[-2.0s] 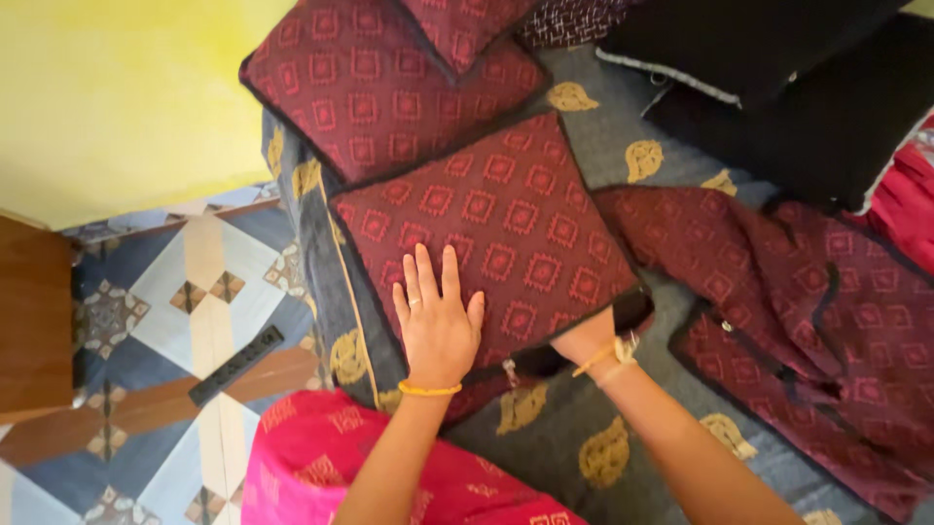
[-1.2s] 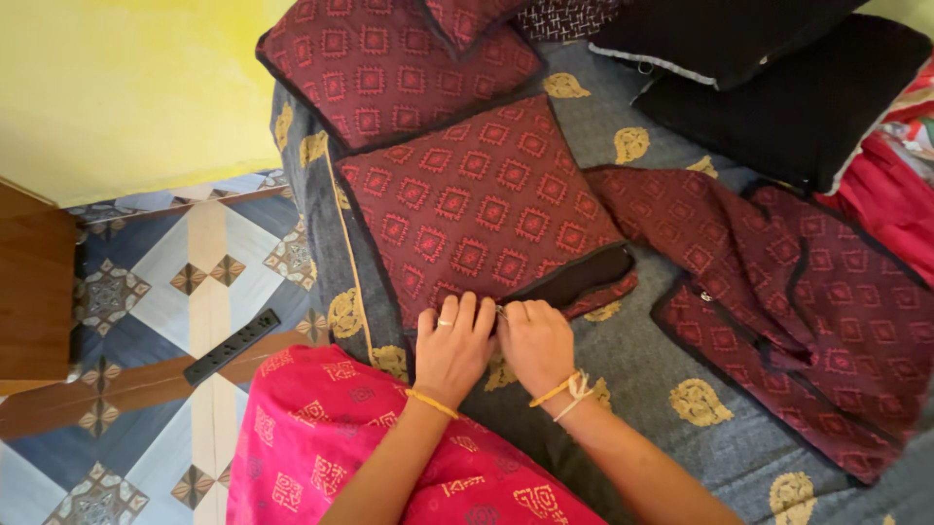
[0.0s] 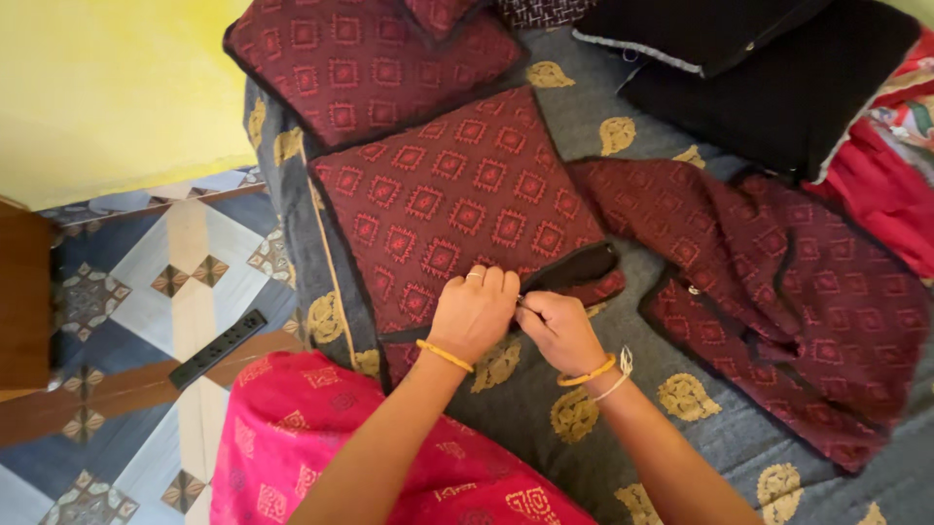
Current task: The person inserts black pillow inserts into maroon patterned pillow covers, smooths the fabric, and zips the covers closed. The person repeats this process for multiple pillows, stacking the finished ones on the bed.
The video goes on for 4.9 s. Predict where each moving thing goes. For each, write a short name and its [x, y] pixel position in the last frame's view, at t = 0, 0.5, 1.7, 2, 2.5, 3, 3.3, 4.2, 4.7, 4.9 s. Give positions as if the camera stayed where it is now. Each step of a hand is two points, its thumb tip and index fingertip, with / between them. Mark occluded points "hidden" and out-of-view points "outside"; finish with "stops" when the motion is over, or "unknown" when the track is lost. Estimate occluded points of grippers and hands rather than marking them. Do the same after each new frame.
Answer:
maroon patterned pillow: [457, 219] [450, 210] [457, 217] [448, 234] [446, 261] [446, 256] [446, 262] [452, 265] [450, 261] [446, 261]
left hand: [509, 301]/[502, 296] [500, 309]/[474, 310] [338, 300]/[334, 286] [431, 258]/[416, 223] [438, 175]/[430, 149] [456, 239]/[433, 191] [438, 196]/[423, 160] [465, 300]/[450, 247] [450, 207]/[429, 167] [457, 272]/[428, 221]
right hand: [521, 313]/[529, 317] [589, 274]/[596, 288] [364, 351]/[364, 340] [464, 237]/[463, 198] [438, 173]/[444, 153] [449, 234]/[446, 193] [435, 194]/[435, 154] [456, 289]/[463, 236] [440, 189]/[459, 150] [452, 265]/[463, 209]

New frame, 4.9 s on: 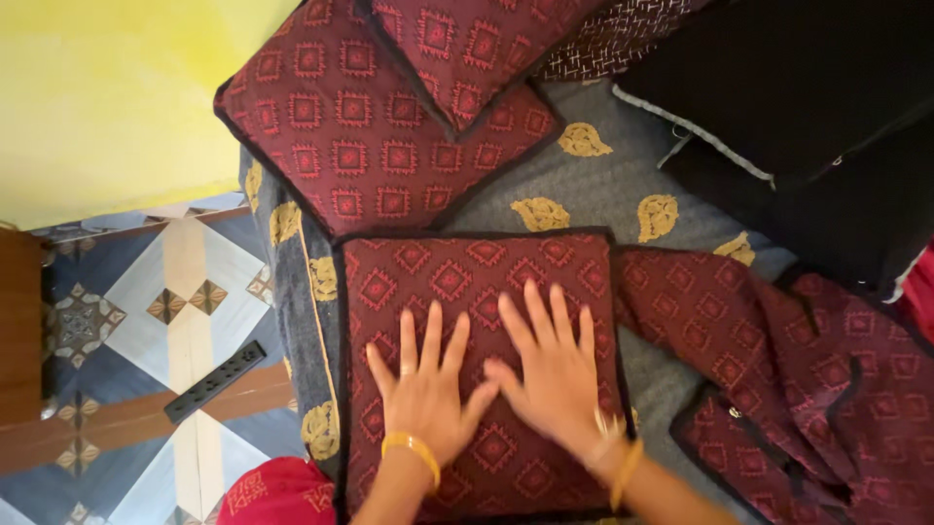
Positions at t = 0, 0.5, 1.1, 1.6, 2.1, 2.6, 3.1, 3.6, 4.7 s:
maroon patterned pillow: [482, 367] [476, 359] [485, 387] [487, 369] [490, 344] [484, 360] [486, 366] [484, 357] [475, 351]
left hand: [493, 382]/[462, 317] [477, 279]/[464, 237] [504, 464]/[480, 395] [493, 367]/[475, 305] [455, 288]/[400, 241] [423, 287]/[366, 237] [462, 465]/[442, 389] [498, 296]/[490, 243] [473, 439]/[465, 370]
right hand: [487, 370]/[504, 303] [483, 285]/[477, 241] [497, 462]/[497, 397] [486, 360]/[489, 297] [511, 260]/[542, 213] [533, 273]/[563, 218] [543, 446]/[546, 380] [482, 329]/[506, 258] [474, 459]/[481, 360]

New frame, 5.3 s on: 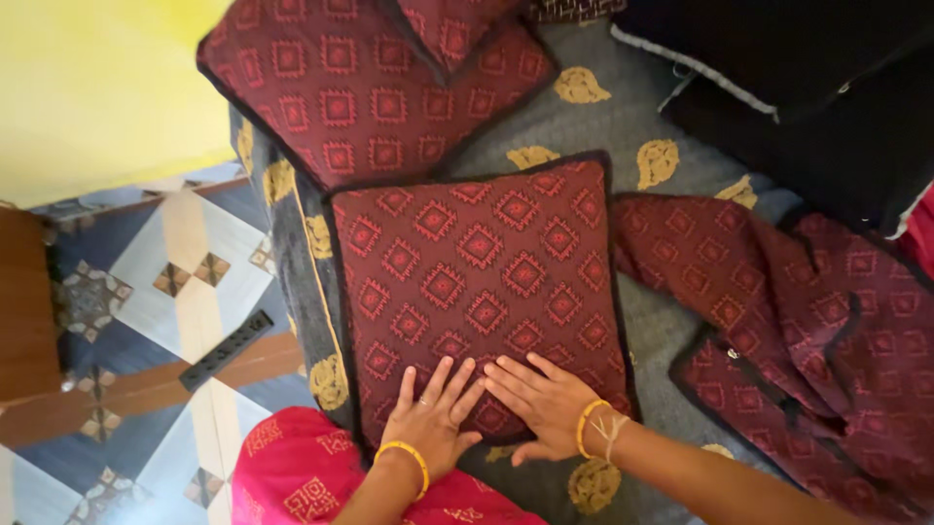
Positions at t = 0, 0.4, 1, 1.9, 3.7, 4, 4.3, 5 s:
maroon patterned pillow: [479, 303] [481, 276] [486, 255] [494, 277] hidden outside outside outside
left hand: [477, 442]/[479, 377] [505, 351]/[470, 271] [490, 221]/[460, 160] [432, 301]/[395, 295] unknown
right hand: [513, 464]/[491, 377] [478, 383]/[475, 276] [463, 251]/[476, 158] [595, 286]/[612, 279] [630, 225]/[659, 186] stops

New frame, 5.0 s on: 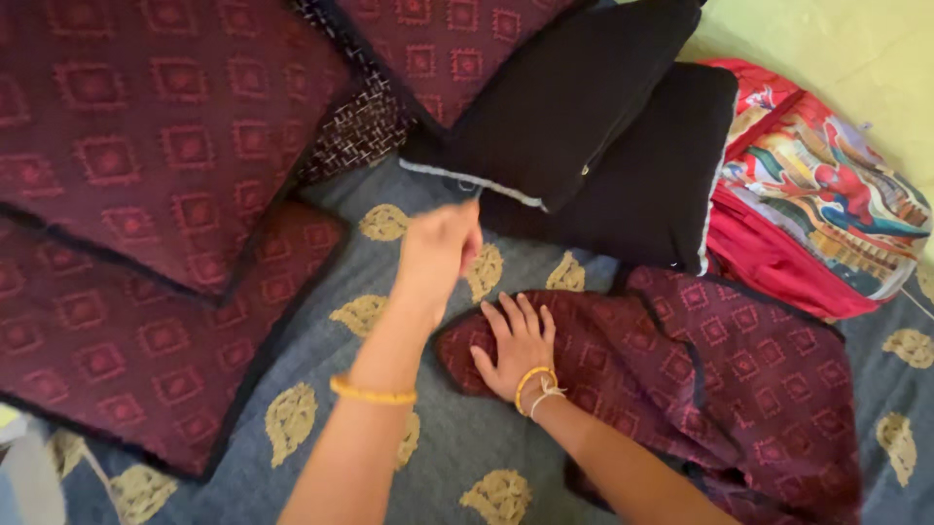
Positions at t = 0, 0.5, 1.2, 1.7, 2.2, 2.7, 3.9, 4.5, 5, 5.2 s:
maroon patterned zip cover: [598, 365] [604, 367] outside outside [357, 407] outside [351, 454] [343, 376] [390, 421] [372, 465]
left hand: [468, 220]/[465, 248] [457, 355]/[448, 351] outside [81, 362]/[73, 329] [296, 503]/[251, 506] outside [127, 385]/[78, 368] [315, 488]/[308, 487] outside outside
right hand: [476, 349]/[488, 303] [459, 356]/[465, 314] [595, 467]/[609, 422] outside [505, 389]/[532, 351] outside outside [528, 324]/[539, 333] [597, 389]/[613, 387] [507, 447]/[510, 441]

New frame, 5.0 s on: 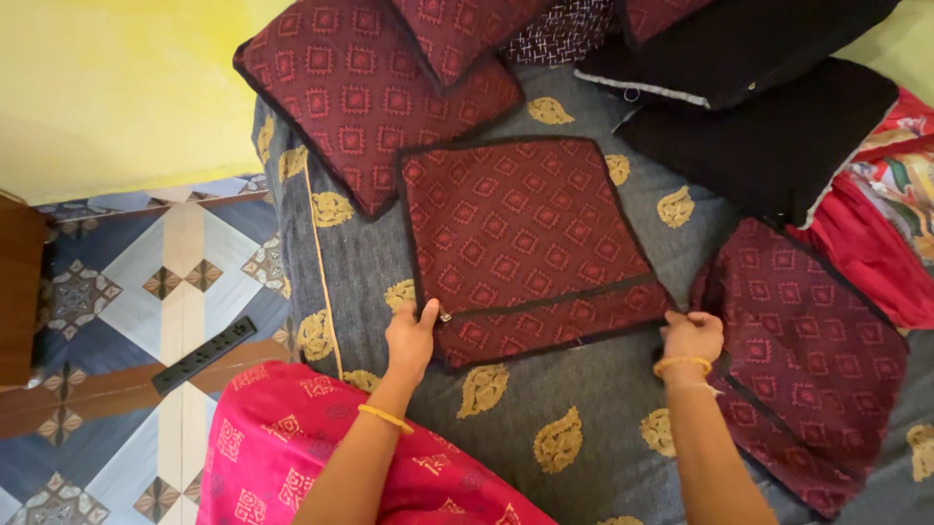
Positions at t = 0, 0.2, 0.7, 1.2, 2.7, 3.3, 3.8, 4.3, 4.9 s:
maroon patterned zip cover: [525, 248] [521, 251] [526, 249] [526, 253] [521, 251] [521, 251] [521, 251] [519, 267] [532, 257]
black pillow insert: [730, 47] [730, 47] [730, 47] [730, 47] [734, 48] [753, 409] [737, 397] stops
left hand: [436, 302]/[427, 307] [443, 322]/[439, 319] [437, 323]/[443, 328] [436, 327]/[435, 334] [516, 313]/[503, 264] [500, 312]/[492, 269] [515, 314]/[509, 273] [480, 225]/[459, 179] [514, 279]/[498, 236]
right hand: [673, 312]/[688, 313] [603, 299]/[608, 293] [445, 317]/[452, 315] [538, 296]/[540, 301] [738, 88]/[738, 91] [927, 401]/[924, 394] [552, 285]/[543, 263] [490, 198]/[510, 158] [518, 271]/[535, 228]

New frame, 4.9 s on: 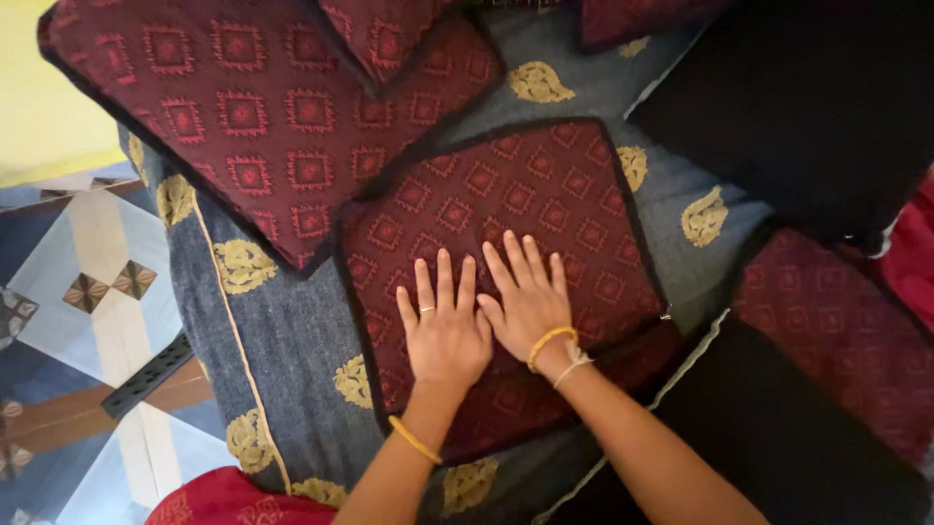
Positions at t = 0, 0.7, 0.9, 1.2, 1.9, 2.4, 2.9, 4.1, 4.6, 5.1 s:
maroon patterned zip cover: [504, 284] [502, 288] [505, 287] [511, 288] [506, 282] [513, 302] [523, 306] [507, 216] [513, 234] [552, 294]
black pillow insert: [752, 445] [752, 445] [752, 445] [752, 445] [752, 445] [717, 416] [829, 438] [551, 395] outside [610, 467]
left hand: [482, 305]/[458, 252] [481, 268]/[462, 211] [453, 232]/[423, 175] [444, 278]/[399, 226] [436, 377]/[412, 338] [542, 421]/[533, 399] outside [442, 306]/[436, 288] [407, 299]/[413, 293] [477, 342]/[452, 339]
right hand: [488, 290]/[507, 232] [488, 237]/[499, 177] [508, 180]/[547, 125] [553, 208]/[617, 188] [496, 357]/[517, 303] [902, 415]/[932, 455] outside/[922, 427] [611, 252]/[622, 257] outside/[463, 515] [451, 378]/[455, 332]

